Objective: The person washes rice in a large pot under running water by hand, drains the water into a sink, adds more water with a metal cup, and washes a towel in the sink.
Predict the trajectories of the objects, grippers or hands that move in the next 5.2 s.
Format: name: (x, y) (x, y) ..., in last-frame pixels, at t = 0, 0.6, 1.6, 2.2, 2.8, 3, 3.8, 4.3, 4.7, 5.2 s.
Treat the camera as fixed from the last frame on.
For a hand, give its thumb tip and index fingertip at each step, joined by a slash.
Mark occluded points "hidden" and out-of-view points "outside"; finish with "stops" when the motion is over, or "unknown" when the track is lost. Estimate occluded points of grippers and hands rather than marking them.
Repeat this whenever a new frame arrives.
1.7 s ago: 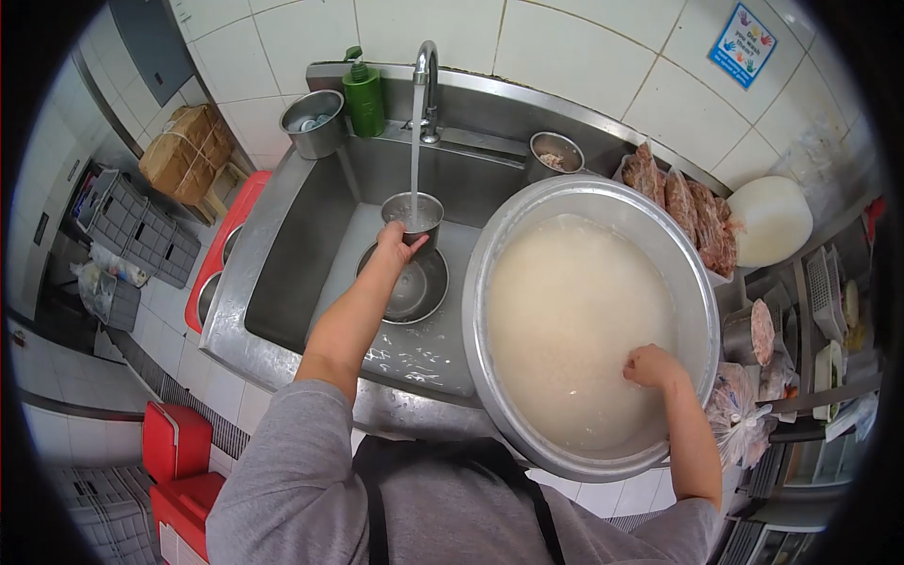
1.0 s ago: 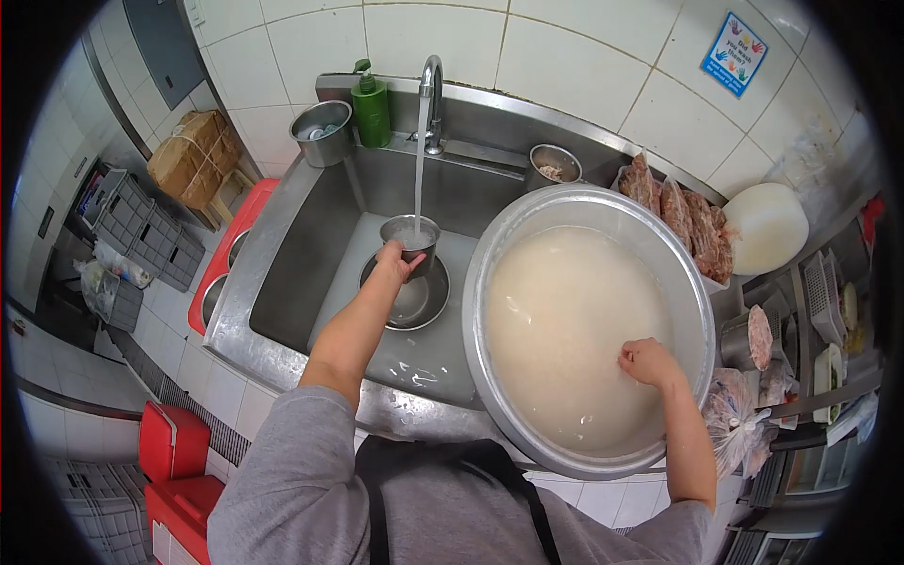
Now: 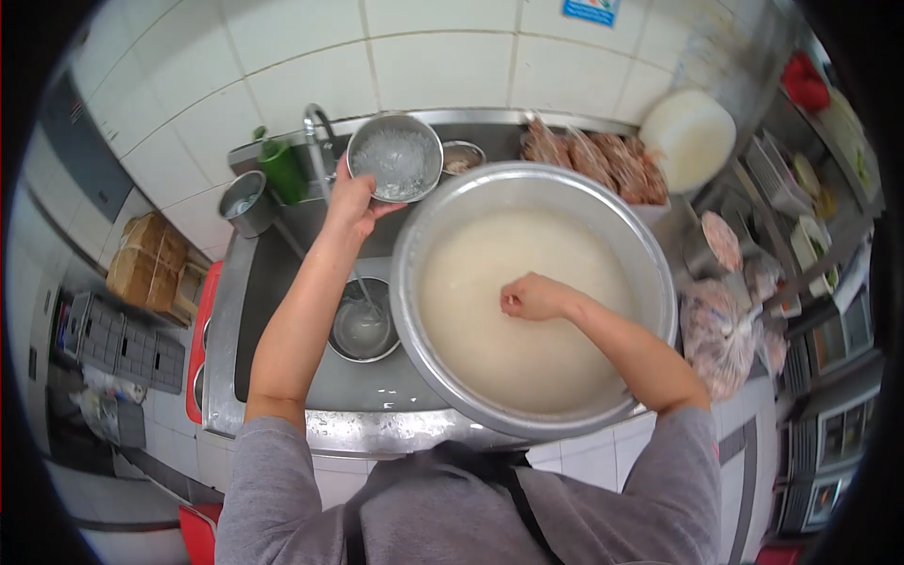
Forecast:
metal cup: (394, 158) (527, 153) (350, 225) (351, 241) (350, 261) (344, 254) (421, 182) (557, 207) (350, 189) (336, 198)
left hand: (380, 186)/(365, 152) (483, 177)/(524, 137) (343, 237)/(341, 229) (345, 253)/(341, 247) (344, 275)/(340, 270) (340, 267)/(338, 262) (396, 212)/(374, 164) (514, 217)/(559, 192) (337, 201)/(335, 189) (330, 209)/(329, 214)
right hand: (508, 309)/(510, 307) (530, 300)/(524, 293) (537, 153)/(551, 171) (384, 228)/(397, 229) unknown

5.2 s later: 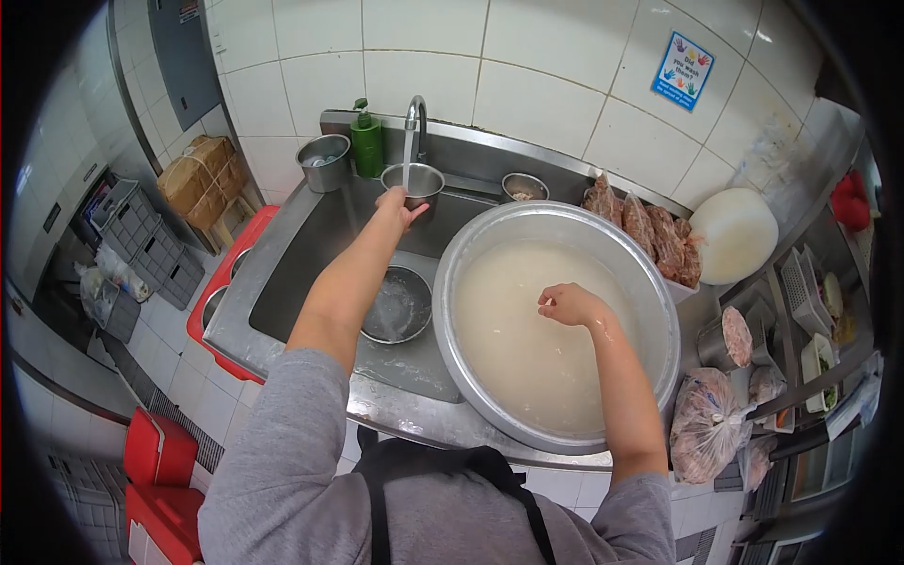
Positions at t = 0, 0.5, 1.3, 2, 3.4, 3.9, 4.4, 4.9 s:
metal cup: (412, 184) (544, 219) (272, 392) outside hidden hidden hidden hidden
left hand: (405, 190)/(402, 195) (511, 228)/(534, 193) (267, 417)/(228, 382) outside outside outside (229, 507)/(230, 507) (230, 392)/(230, 384)
right hand: (544, 312)/(545, 305) (526, 324)/(528, 318) (444, 236)/(437, 211) (204, 528)/(208, 528) outside (207, 343)/(211, 343) (417, 200)/(420, 202) (396, 157)/(404, 159)

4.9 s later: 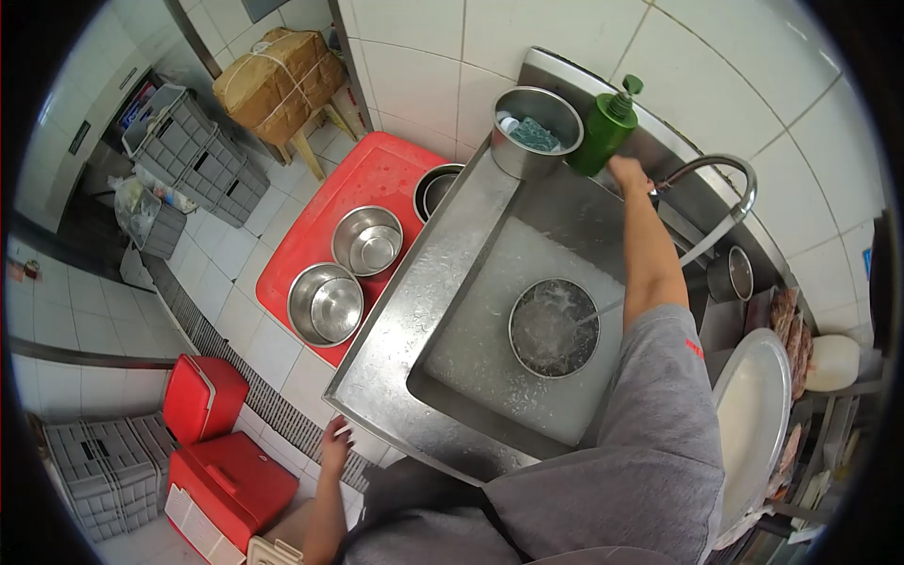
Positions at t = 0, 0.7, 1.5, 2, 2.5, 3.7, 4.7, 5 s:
white towel with red print: hidden (419, 474) outside (562, 453) (554, 330) (570, 342) (527, 390) (513, 403)
steel mixing bowl: (554, 328) (554, 328) (554, 328) (554, 328) (554, 328) (554, 328) (551, 329) (540, 296)
left hand: (347, 436)/(344, 421) (400, 438)/(402, 441) outside (536, 372)/(535, 369) (524, 343)/(519, 331) (547, 316)/(552, 314) (535, 406)/(534, 409) (504, 406)/(509, 412)
right hand: (620, 166)/(624, 167) (506, 478)/(508, 475) (384, 545)/(363, 528) (630, 382)/(630, 373) (538, 337)/(563, 312) (567, 330)/(567, 331) (568, 371)/(565, 373) (560, 335)/(560, 330)

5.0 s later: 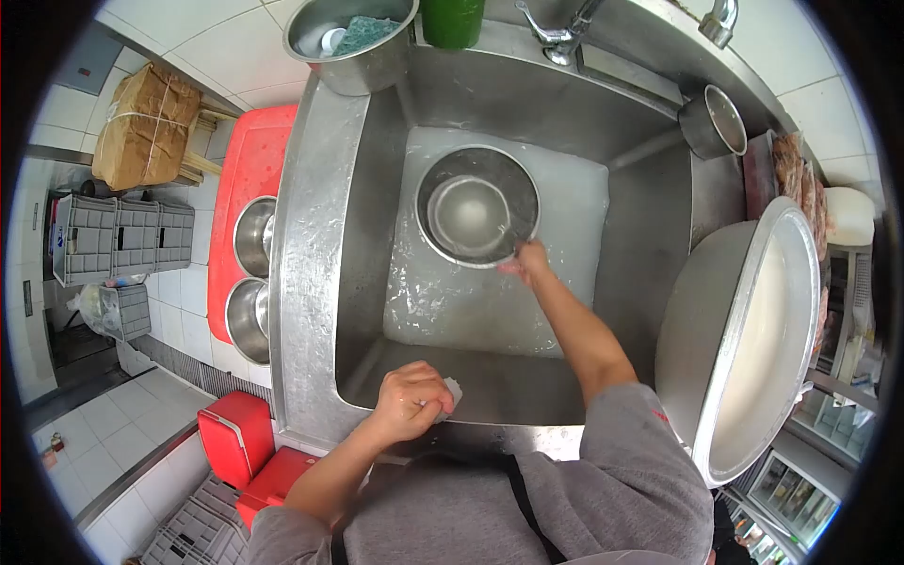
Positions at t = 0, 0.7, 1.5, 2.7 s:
white towel with red print: (446, 394) (422, 398) (420, 408) (375, 440)
steel mixing bowl: (477, 206) (460, 176) stops
left hand: (437, 399)/(445, 406) (406, 408)/(415, 419) (398, 416)/(408, 428) (349, 426)/(357, 441)
right hand: (517, 245)/(516, 237) (495, 279)/(495, 279) (508, 259)/(513, 256) (645, 198)/(645, 195)

